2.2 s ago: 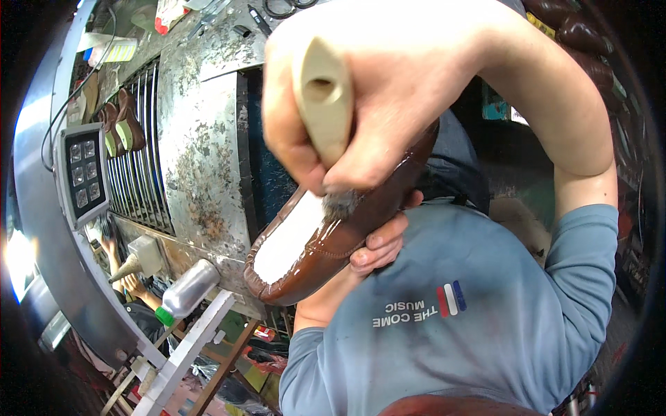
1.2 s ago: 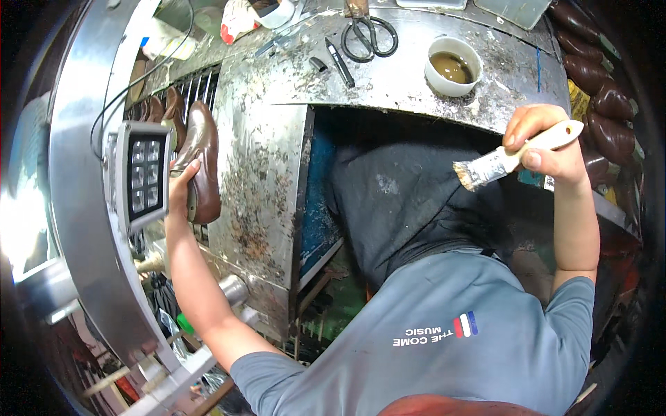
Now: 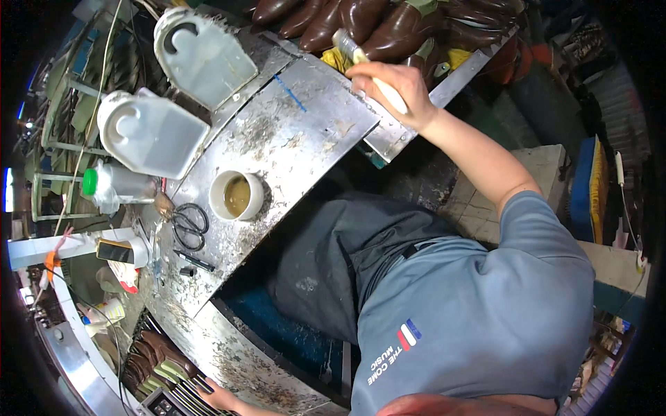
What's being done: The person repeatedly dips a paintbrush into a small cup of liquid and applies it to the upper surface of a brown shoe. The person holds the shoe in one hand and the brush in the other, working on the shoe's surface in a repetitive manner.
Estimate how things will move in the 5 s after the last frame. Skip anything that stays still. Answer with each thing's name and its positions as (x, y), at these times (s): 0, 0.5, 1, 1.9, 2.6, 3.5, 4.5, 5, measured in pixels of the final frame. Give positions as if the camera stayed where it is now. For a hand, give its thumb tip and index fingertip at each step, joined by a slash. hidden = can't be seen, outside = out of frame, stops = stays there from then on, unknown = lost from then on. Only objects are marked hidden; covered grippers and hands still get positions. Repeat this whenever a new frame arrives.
paintbrush with cream handle: (369, 71) (344, 3) (314, 38) (235, 173) (213, 176) (299, 307) (353, 351) (360, 376)
brown leather shoe on last: hidden outside (411, 41) (333, 346) (317, 369) (320, 382) (310, 381) (304, 378)
left hand: (204, 378)/(195, 385) (251, 372)/(233, 375) (280, 325)/(249, 314) (343, 373)/(322, 330) (348, 380)/(293, 353) (316, 383)/(307, 405) (292, 389)/(286, 392) (285, 372)/(253, 385)
right hand: (357, 89)/(350, 72) (343, 19)/outside outside (231, 194)/(227, 179) (207, 195)/(201, 182) (304, 322)/(283, 318) (348, 378)/(333, 374) (361, 399)/(338, 394)

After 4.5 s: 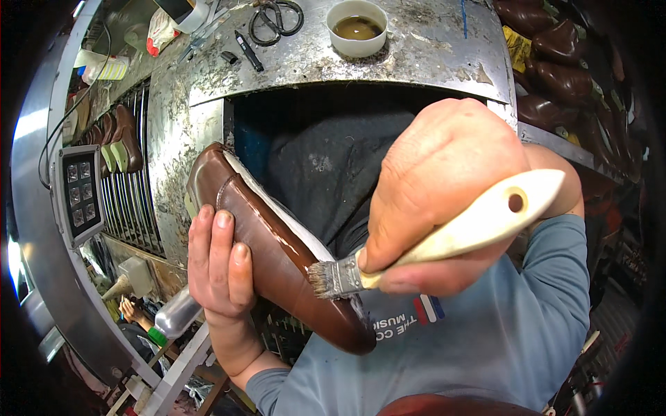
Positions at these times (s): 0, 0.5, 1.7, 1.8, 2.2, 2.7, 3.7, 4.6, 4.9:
paintbrush with cream handle: (437, 239) (454, 277) (381, 193) (376, 195) (380, 214) (383, 127) (381, 14) (422, 232) (434, 255)
brown leather shoe on last: (276, 250) (264, 244) (260, 237) (261, 243) (267, 252) (276, 246) (273, 247) (277, 243) (287, 243)
left hand: (243, 245)/(241, 243) (248, 220)/(206, 206) (312, 299)/(284, 217) (303, 301)/(285, 215) (258, 281)/(281, 215) (235, 258)/(263, 217) (214, 261)/(246, 220) (208, 249)/(248, 209) (233, 227)/(279, 190)
right hand: (386, 276)/(375, 255) (401, 317)/(391, 289) (320, 221)/(293, 204) (319, 221)/(299, 206) (337, 240)/(327, 229) (357, 160)/(336, 132) (374, 22)/(375, 13) (349, 280)/(347, 267) (368, 303)/(357, 285)

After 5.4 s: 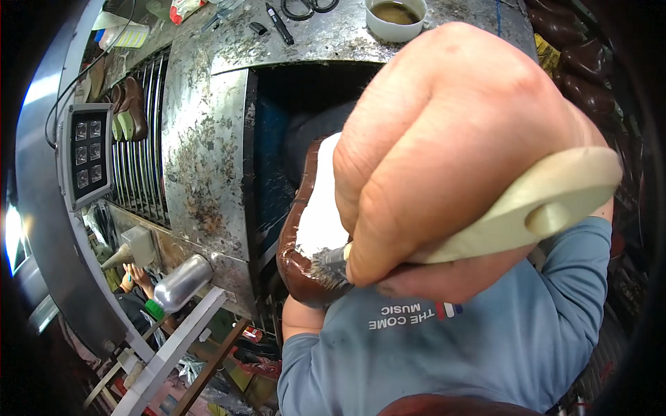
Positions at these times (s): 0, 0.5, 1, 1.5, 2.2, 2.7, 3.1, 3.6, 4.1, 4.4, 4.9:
paintbrush with cream handle: (468, 231) (346, 189) (340, 157) (401, 61) (457, 59) (454, 51) (567, 79) outside hidden hidden outside
brown leather shoe on last: (315, 224) (302, 275) (334, 249) (276, 208) (145, 125) (150, 106) (145, 103) stops
left hand: (282, 189)/(333, 161) (277, 143)/(327, 114) (318, 120)/(363, 100) (232, 203)/(266, 162) (142, 125)/(130, 134) (148, 107)/(128, 121) (190, 128)/(174, 116) (279, 170)/(262, 151) (298, 180)/(284, 163) (371, 166)/(347, 101) (336, 249)/(348, 165)
right hand: (413, 283)/(392, 258) (344, 242)/(326, 224) (330, 228)/(310, 211) (422, 74)/(390, 53) (475, 61)/(455, 53) (462, 56)/(448, 44) (551, 76)/(552, 59) (556, 11)/outside unknown

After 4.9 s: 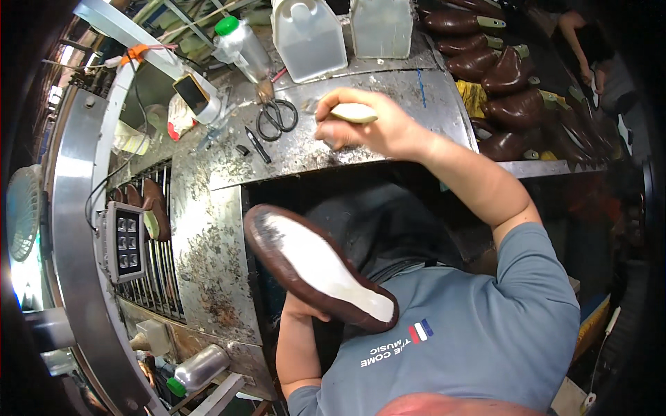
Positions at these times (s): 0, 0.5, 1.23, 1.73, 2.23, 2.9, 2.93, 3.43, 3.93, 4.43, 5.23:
paintbrush with cream handle: (347, 114) (344, 110) (359, 109) (350, 216) (352, 224) (407, 272) (407, 271) (385, 267) (344, 236) (341, 238) (362, 246)
brown leather shoe on last: (321, 268) (301, 298) (304, 314) (301, 299) (297, 298) (288, 293) (288, 292) (281, 289) (273, 279) (284, 283) (295, 298)
left hand: (329, 315)/(325, 251) (295, 331)/(297, 273) (291, 286)/(253, 281) (283, 323)/(282, 311) (282, 328)/(280, 312) (260, 279)/(247, 267) (260, 279)/(245, 265) (272, 275)/(242, 254) (331, 315)/(294, 269) (307, 329)/(291, 274) (248, 307)/(275, 278)
right hand: (322, 134)/(318, 121) (339, 116)/(342, 109) (344, 117)/(342, 106) (336, 235)/(324, 219) (332, 248)/(324, 238) (375, 295)/(365, 279) (375, 295)/(365, 279) (373, 302)/(351, 278) (315, 261)/(290, 241) (314, 257)/(299, 249) (343, 261)/(333, 250)

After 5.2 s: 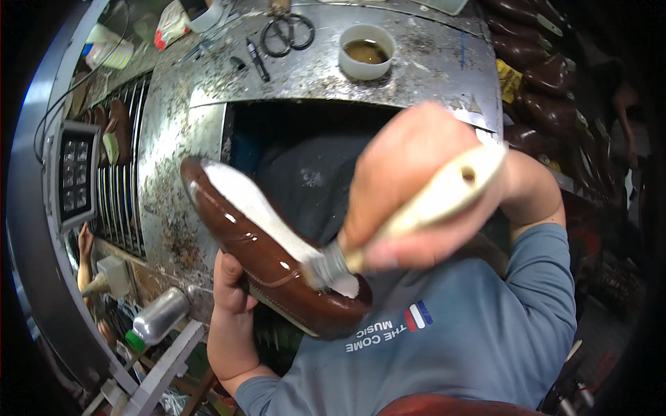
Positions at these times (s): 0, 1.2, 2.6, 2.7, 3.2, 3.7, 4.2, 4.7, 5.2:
paintbrush with cream handle: (406, 218) (379, 135) (387, 207) (380, 203) (324, 196) (348, 156) (412, 89) (422, 114) (422, 99)
brown leather shoe on last: (276, 252) (274, 248) (290, 289) (291, 291) (322, 273) (308, 262) (227, 215) (125, 165) (126, 134)
left hand: (218, 261)/(253, 223) (201, 251)/(240, 216) (290, 212)/(345, 214) (290, 210)/(344, 213) (297, 185)/(351, 198) (334, 204)/(384, 223) (193, 210)/(212, 194) (123, 172)/(121, 171) (124, 130)/(110, 135)
right hand: (375, 234)/(362, 215) (350, 159)/(336, 133) (350, 272)/(337, 258) (347, 270)/(333, 256) (342, 248)/(325, 237) (345, 209)/(333, 193) (422, 88)/(394, 74) (431, 117)/(414, 108) (428, 103)/(421, 98)

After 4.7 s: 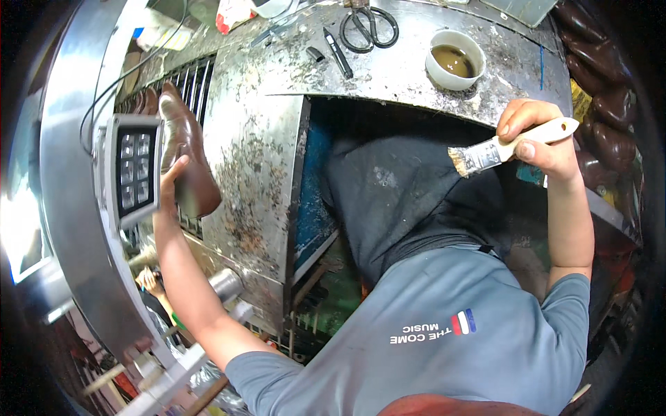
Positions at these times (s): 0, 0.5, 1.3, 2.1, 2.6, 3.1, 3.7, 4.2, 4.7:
paintbrush with cream handle: (512, 147) (512, 130) (606, 146) hidden (585, 166) (470, 53) (491, 56) (500, 120) (490, 188)
brown leather shoe on last: (187, 151) (186, 115) (188, 109) stops
brown leather shoe on last: hidden hidden hidden hidden (447, 233) (354, 246) (317, 252) (367, 282) (371, 278)
left hand: (185, 157)/(182, 154) (184, 111)/(168, 115) (230, 153)/(213, 138) (365, 189)/(352, 158) (425, 310)/(462, 208) (348, 290)/(351, 227) (360, 268)/(324, 235) (329, 277)/(328, 286) (349, 311)/(355, 283)
right hand: (521, 155)/(504, 138) (520, 138)/(510, 127) (589, 140)/(601, 131) unknown

